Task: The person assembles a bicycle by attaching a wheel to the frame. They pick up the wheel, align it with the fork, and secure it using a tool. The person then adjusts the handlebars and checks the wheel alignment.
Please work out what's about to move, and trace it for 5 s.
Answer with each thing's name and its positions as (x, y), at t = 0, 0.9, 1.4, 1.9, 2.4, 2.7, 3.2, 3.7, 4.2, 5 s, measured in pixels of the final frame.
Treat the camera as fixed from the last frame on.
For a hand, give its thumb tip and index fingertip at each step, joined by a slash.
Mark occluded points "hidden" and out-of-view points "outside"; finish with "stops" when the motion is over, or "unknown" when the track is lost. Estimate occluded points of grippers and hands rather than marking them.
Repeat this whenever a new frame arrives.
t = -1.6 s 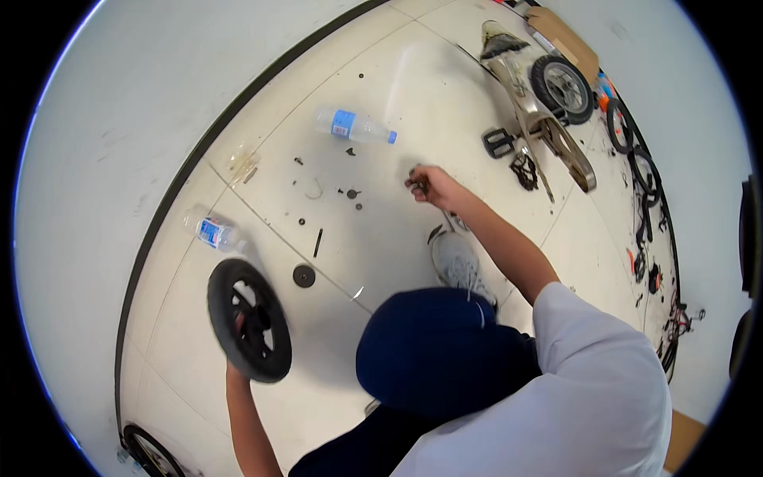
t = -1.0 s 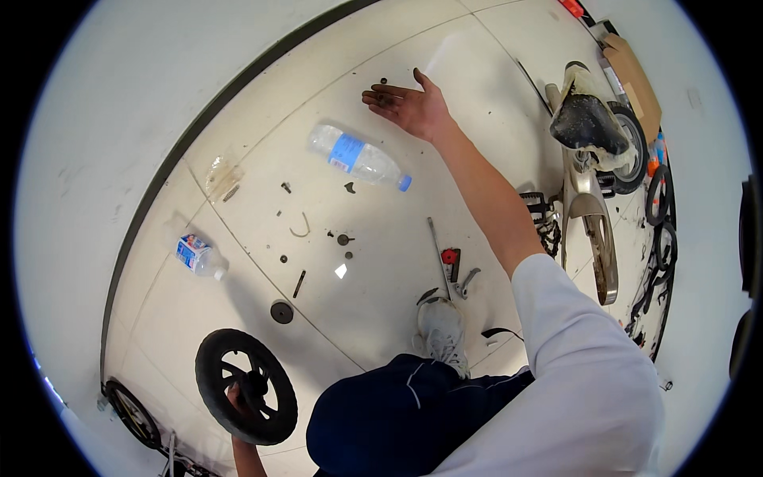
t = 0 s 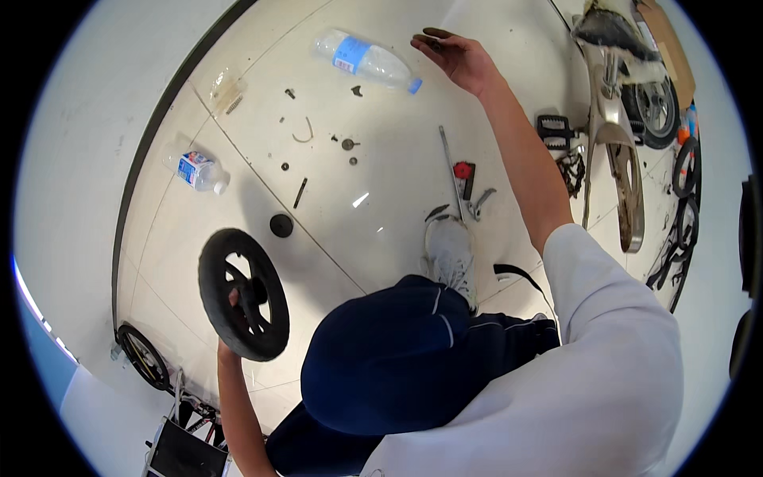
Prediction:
small black spoked wheel: (244, 295) (236, 278) (230, 271) (226, 271) (230, 269) stops
long thin metal rod: (451, 171) (451, 171) (451, 171) (451, 171) (449, 155) (445, 137) (448, 144) (392, 178) (396, 180) (390, 157)
curved silver metal lever: (482, 203) (482, 203) (482, 203) (482, 196) (503, 170) stops
handful of small dark metal parts: (436, 47) (369, 164) hidden hidden hidden hidden (462, 162) (435, 174) (408, 186) hidden
left hand: (228, 290)/(240, 290) (223, 277)/(233, 272) (214, 264)/(231, 262) (212, 265)/(231, 265) (217, 263)/(234, 262) (216, 264)/(233, 262) (214, 262)/(234, 261) (214, 261)/(234, 260) (219, 259)/(236, 264) (231, 267)/(239, 260)
right hand: (444, 40)/(425, 31) (353, 158)/(360, 163) (373, 232)/(379, 243) (471, 203)/(486, 205) (453, 184)/(464, 184) (456, 156)/(459, 160) (451, 146)/(444, 151) (393, 190)/(395, 194) (400, 174)/(402, 180) (363, 198)/(373, 207)

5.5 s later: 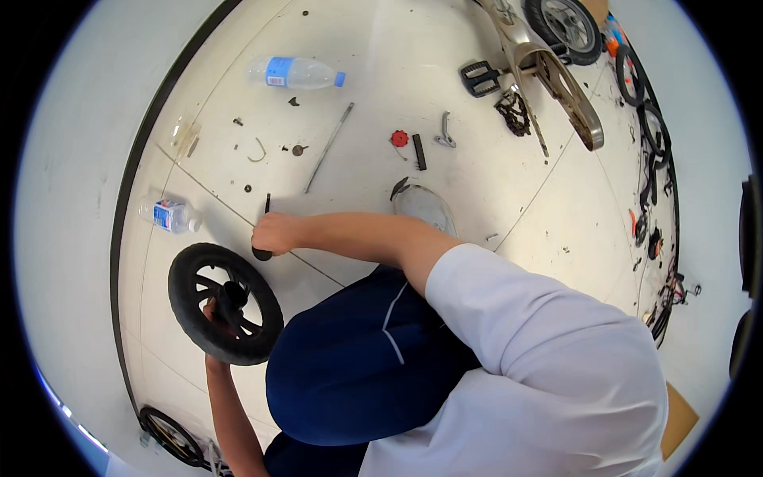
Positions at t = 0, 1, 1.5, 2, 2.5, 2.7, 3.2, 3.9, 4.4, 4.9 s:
small black spoked wheel: (225, 303) outside hidden hidden hidden hidden hidden (737, 228) (730, 207) (730, 218)
left hand: (208, 304)/(221, 298) outside unknown

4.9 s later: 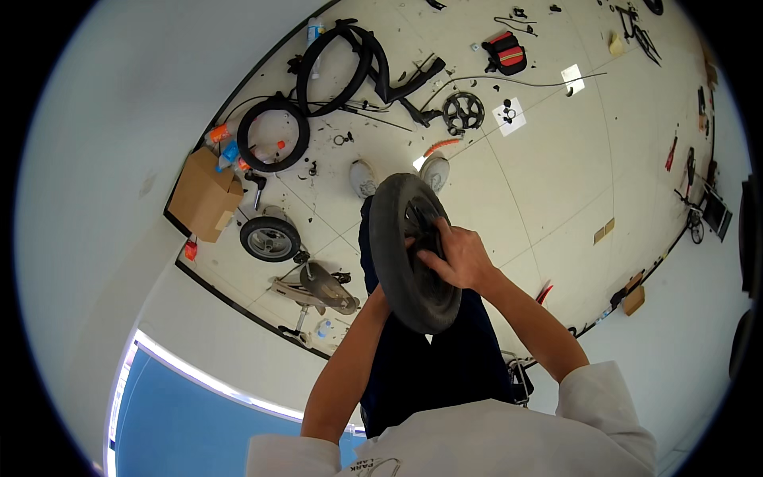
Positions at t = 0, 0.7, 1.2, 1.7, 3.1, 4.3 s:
small black spoked wheel: (415, 253) (408, 252) (397, 255) (376, 268) (686, 224) (730, 155)
left hand: (418, 256)/(418, 239) (417, 250)/(418, 240) (415, 254)/(405, 229) (381, 260)/(383, 239) (689, 213)/(679, 213) (731, 155)/(729, 151)
right hand: (421, 253)/(437, 228) (417, 254)/(429, 226) (415, 248)/(421, 226) (389, 262)/(404, 246) (699, 228)/(688, 223) (734, 158)/(730, 157)

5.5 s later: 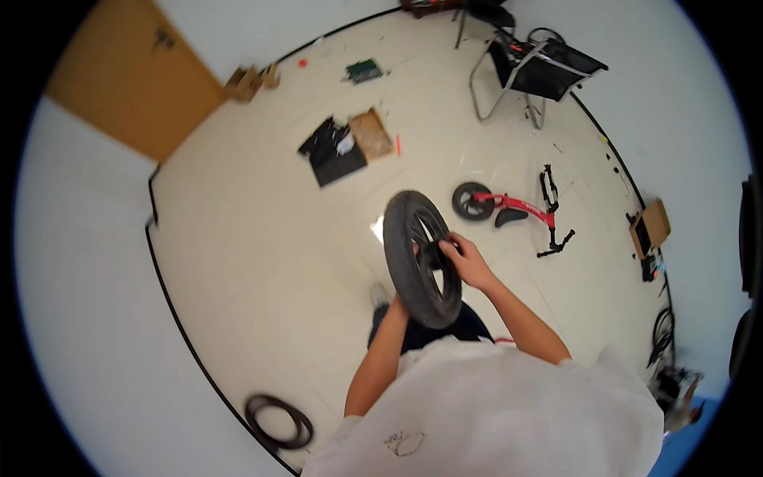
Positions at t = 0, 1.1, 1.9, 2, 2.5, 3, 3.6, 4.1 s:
small black spoked wheel: (422, 259) outside outside outside outside (522, 16) (502, 44) (504, 28)
left hand: (416, 245)/(419, 237) (459, 18)/(461, 23) outside outside outside (516, 19)/(517, 23) (505, 48)/(500, 51) (509, 21)/(506, 29)
right hand: (442, 244)/(442, 248) (466, 8)/(470, 14) outside outside outside/(509, 0) (522, 16)/(515, 21) (502, 49)/(496, 52) (502, 38)/(494, 42)

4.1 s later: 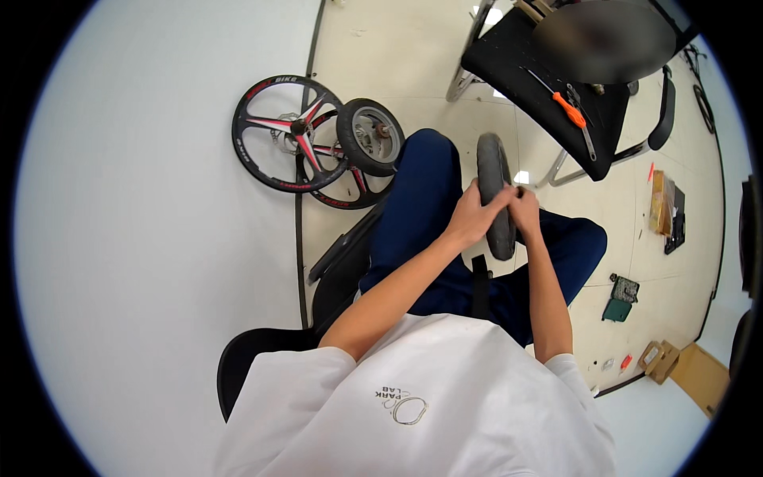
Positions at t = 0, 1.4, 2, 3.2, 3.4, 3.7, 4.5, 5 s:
small black spoked wheel: (496, 196) (311, 232) (300, 243) (296, 237) stops
black and red three-spoke wheel with brake disc: (296, 131) (296, 131) (296, 131) (295, 125) (306, 111) (317, 107) (338, 111) (326, 110)
handful of small dark metal parts: hidden hidden hidden hidden hidden hidden (439, 121) (516, 103)
left hand: (509, 187)/(496, 187) (294, 253)/(297, 246) (295, 261)/(296, 260) (271, 132)/(268, 139) (295, 115)/(291, 122) (316, 115)/(312, 120) (345, 143)/(334, 141) (304, 125)/(303, 142)
right hand: (501, 183)/(511, 197) (350, 173)/(350, 184) (363, 176)/(357, 175) (429, 115)/(425, 119) (427, 116)/(422, 118) (430, 122)/(425, 124) (436, 108)/(430, 115) (514, 87)/(511, 96)

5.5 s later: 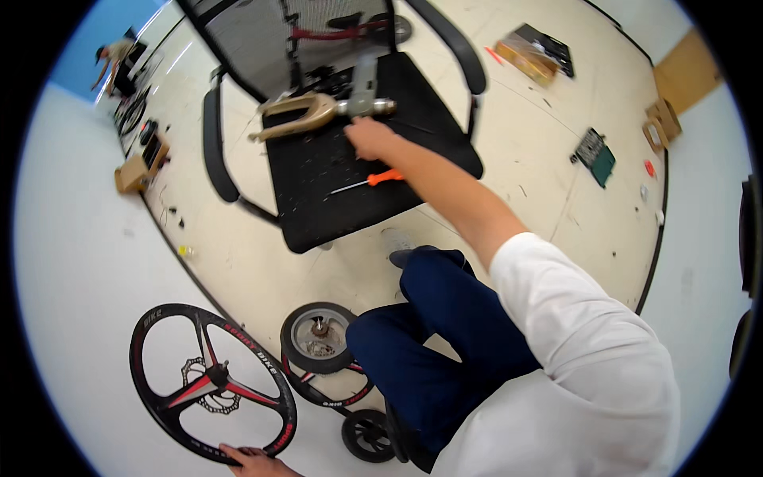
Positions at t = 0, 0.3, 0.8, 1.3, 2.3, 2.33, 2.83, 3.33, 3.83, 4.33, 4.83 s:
black and red three-spoke wheel with brake disc: (215, 382) (205, 340) (403, 302) (529, 101) outside outside outside outside (319, 19) (331, 33) (313, 16)
red balance bike with black fork: (334, 31) (334, 31) (334, 31) (334, 31) (334, 31) (334, 31) (334, 31) (334, 31) (334, 31) (326, 18) outside
left hand: (221, 446)/(226, 440) (202, 432)/(232, 443) (374, 329)/(363, 341) (500, 112)/(495, 147) outside outside outside outside outside (328, 3)/outside outside
right hand: (360, 148)/(355, 138) (423, 195)/(421, 181) (577, 251)/(577, 246) (594, 234)/(589, 233) (686, 151)/(683, 161) (682, 139)/(678, 150) outside outside (333, 43)/(336, 46) (324, 60)/(324, 60) (326, 1)/(322, 2)

